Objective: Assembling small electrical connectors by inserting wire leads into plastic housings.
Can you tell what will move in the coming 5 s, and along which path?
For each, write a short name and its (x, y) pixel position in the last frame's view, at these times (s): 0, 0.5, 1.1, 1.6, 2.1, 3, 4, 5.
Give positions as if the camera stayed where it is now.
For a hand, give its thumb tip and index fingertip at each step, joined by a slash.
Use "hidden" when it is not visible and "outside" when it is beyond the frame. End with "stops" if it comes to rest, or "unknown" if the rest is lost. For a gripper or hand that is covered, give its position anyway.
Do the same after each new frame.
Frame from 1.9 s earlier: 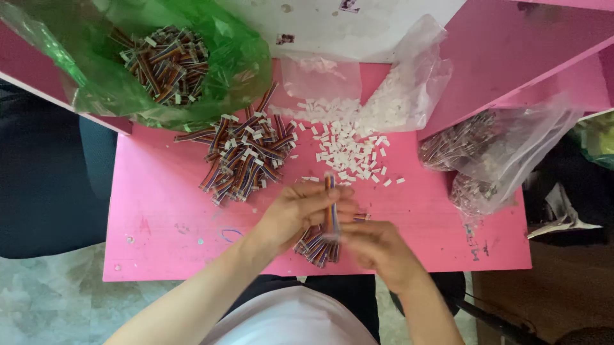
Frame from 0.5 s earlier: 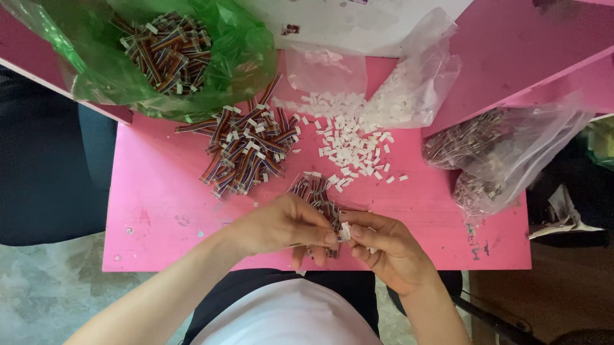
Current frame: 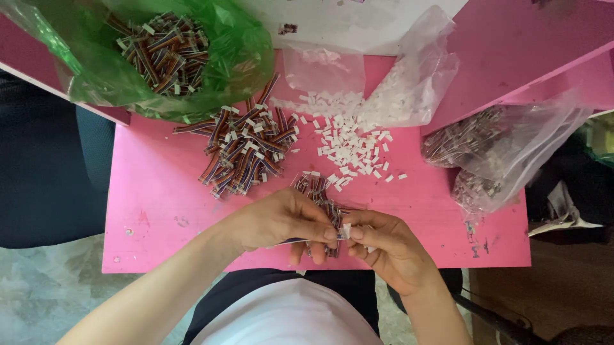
multicolored ribbon cable: (312, 239) (313, 236) (321, 224) (319, 226) (315, 220) (287, 150) (292, 145) (292, 145)
white plastic connector housing: (345, 231) (341, 232) (342, 224) (335, 224) (332, 220) hidden hidden hidden
left hand: (330, 235)/(332, 244) (331, 238)/(331, 245) (326, 227)/(324, 238) (319, 226)/(318, 234) (320, 224)/(319, 223) (287, 166)/(291, 157) (327, 208)/(317, 210) (328, 209)/(337, 214)
right hand: (362, 231)/(348, 222) (357, 231)/(346, 222) (346, 229)/(342, 219) (339, 227)/(336, 216) (335, 227)/(332, 218) (364, 201)/(355, 201) (321, 226)/(318, 236) (362, 211)/(346, 193)

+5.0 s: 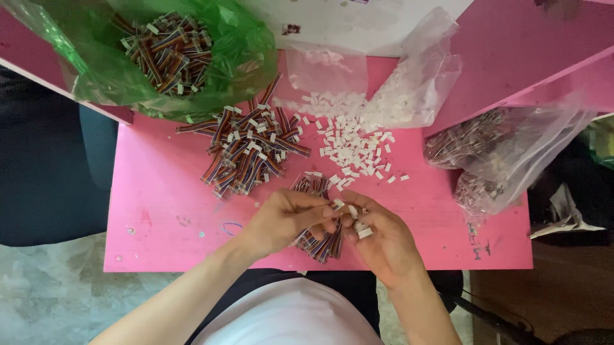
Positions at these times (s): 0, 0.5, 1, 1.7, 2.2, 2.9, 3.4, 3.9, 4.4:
multicolored ribbon cable: (317, 218) (320, 234) (319, 236) (310, 237) (313, 234) (314, 221) (312, 215) (311, 215) (318, 207)
white plastic connector housing: (339, 204) (345, 227) (347, 235) (343, 230) (343, 234) (337, 222) (333, 217) (331, 216) (336, 208)
left hand: (328, 211)/(337, 216) (331, 234)/(338, 241) (334, 241)/(341, 246) (324, 235)/(327, 242) (328, 234)/(329, 241) (323, 227)/(316, 234) (323, 221)/(314, 228) (317, 222)/(311, 224) (323, 213)/(323, 208)
right hand: (362, 214)/(346, 196) (348, 227)/(339, 218) (355, 231)/(344, 216) (358, 232)/(345, 221) (356, 236)/(345, 223) (338, 230)/(338, 219) (338, 227)/(334, 212) (333, 225)/(331, 214) (341, 214)/(336, 205)

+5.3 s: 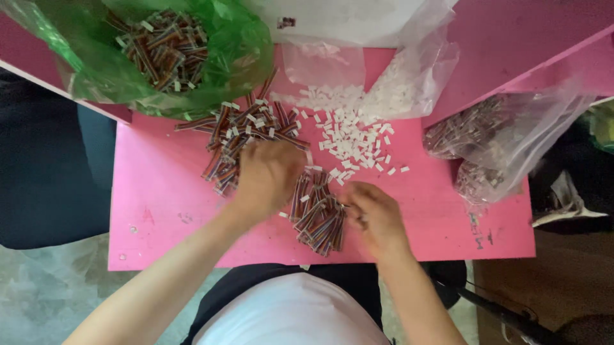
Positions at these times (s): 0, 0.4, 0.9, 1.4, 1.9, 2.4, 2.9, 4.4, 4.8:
multicolored ribbon cable: (291, 153) (304, 124) stops
multicolored ribbon cable: hidden (310, 205) (329, 183) (316, 191) (319, 210) (311, 214) (314, 219) (297, 226) (304, 224)
white plastic connector housing: hidden hidden hidden hidden hidden (336, 195) (338, 210) (333, 224) (331, 223)
left hand: (296, 176)/(301, 162) (304, 216)/(294, 210) (327, 192)/(327, 183) (322, 172)/(333, 176) (338, 199)/(342, 208) (331, 202)/(338, 206) (330, 216)/(336, 222) (324, 226)/(324, 236) (324, 224)/(322, 232)
right hand: (354, 192)/(349, 188) (334, 208)/(329, 213) (329, 206)/(324, 211) (347, 199)/(336, 196) (347, 185)/(342, 196) (354, 200)/(341, 189) (340, 219)/(330, 214) (346, 225)/(335, 216) (343, 225)/(335, 214)

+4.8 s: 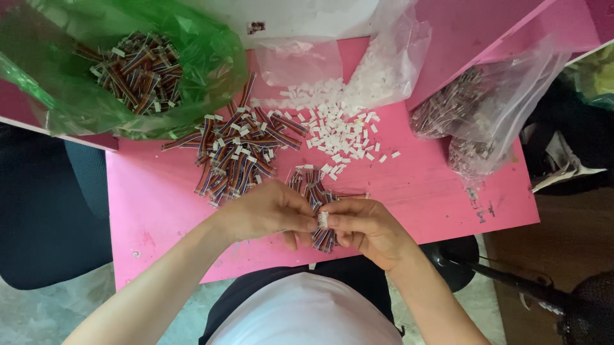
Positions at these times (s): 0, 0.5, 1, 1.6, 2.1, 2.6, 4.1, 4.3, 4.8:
multicolored ribbon cable: (293, 225) (304, 210) (302, 208) hidden hidden hidden hidden hidden hidden
multicolored ribbon cable: hidden hidden hidden (320, 221) (331, 208) (328, 228) (314, 227) (306, 227) (303, 227)
white plastic connector housing: (323, 220) (324, 208) (321, 206) hidden hidden hidden hidden hidden hidden
left hand: (313, 223)/(313, 231) (308, 216)/(310, 222) (308, 212)/(307, 217) (313, 226)/(310, 219) (325, 203)/(316, 215) (325, 206)/(324, 210) (328, 225)/(334, 233) (322, 218)/(329, 228) (322, 223)/(321, 233)
right hand: (335, 220)/(326, 211) (328, 215)/(325, 207) (323, 212)/(320, 204) (367, 180)/(358, 179) (332, 220)/(331, 236) (333, 218)/(327, 230) (341, 210)/(327, 201) (347, 217)/(331, 208) (350, 217)/(336, 209)

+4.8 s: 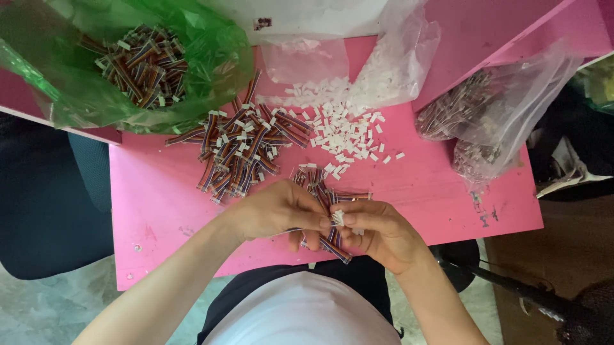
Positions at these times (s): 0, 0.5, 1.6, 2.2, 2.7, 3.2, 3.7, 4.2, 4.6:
multicolored ribbon cable: (305, 227) (308, 222) (308, 213) (311, 202) (313, 202) (315, 200) (308, 193) hidden hidden
multicolored ribbon cable: (334, 249) (334, 249) (334, 249) (334, 249) (334, 249) (334, 249) (334, 249) (329, 245) (334, 210)
white plastic connector housing: (338, 218) (335, 219) (329, 210) (331, 205) (327, 203) (330, 199) (322, 195) hidden hidden
left hand: (324, 224)/(324, 233) (324, 221)/(324, 228) (316, 217)/(309, 223) (314, 202)/(313, 203) (317, 208)/(318, 198) (319, 206)/(318, 198) (309, 196)/(309, 185) (313, 218)/(298, 219) (335, 221)/(341, 233)
right hand: (353, 218)/(339, 210) (345, 219)/(337, 213) (332, 219)/(326, 209) (336, 213)/(329, 205) (333, 210)/(329, 204) (334, 208)/(331, 202) (339, 206)/(333, 200) (332, 264)/(347, 251) (344, 230)/(342, 238)

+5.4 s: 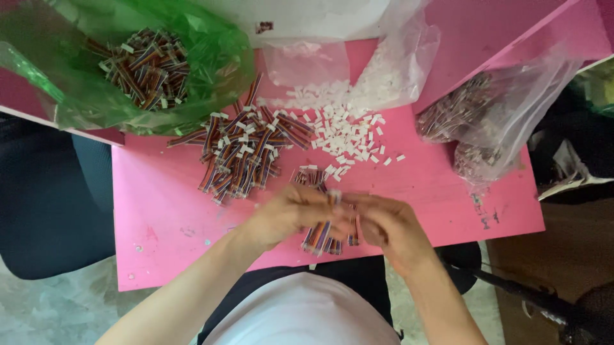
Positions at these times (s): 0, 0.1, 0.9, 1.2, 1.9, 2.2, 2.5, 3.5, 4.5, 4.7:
multicolored ribbon cable: (326, 222) (324, 241) (315, 237) (314, 236) (301, 241) (311, 237) (312, 233) (314, 217) (320, 207) (321, 206)
white plastic connector housing: hidden hidden (342, 225) (342, 224) (341, 232) (339, 231) (339, 231) (334, 217) (335, 209) (336, 208)
left hand: (338, 211)/(346, 219) (342, 227)/(352, 232) (331, 232)/(336, 240) (330, 233)/(337, 239) (326, 237)/(329, 247) (328, 238)/(326, 244) (329, 236)/(323, 244) (323, 223)/(318, 225) (320, 215)/(322, 202) (319, 217)/(320, 200)
right hand: (359, 213)/(340, 206) (355, 199)/(337, 200) (356, 218)/(345, 208) (354, 223)/(339, 209) (354, 231)/(344, 225) (351, 230)/(342, 224) (351, 231)/(345, 225) (340, 221)/(335, 213) (344, 215)/(337, 206) (344, 211)/(339, 205)

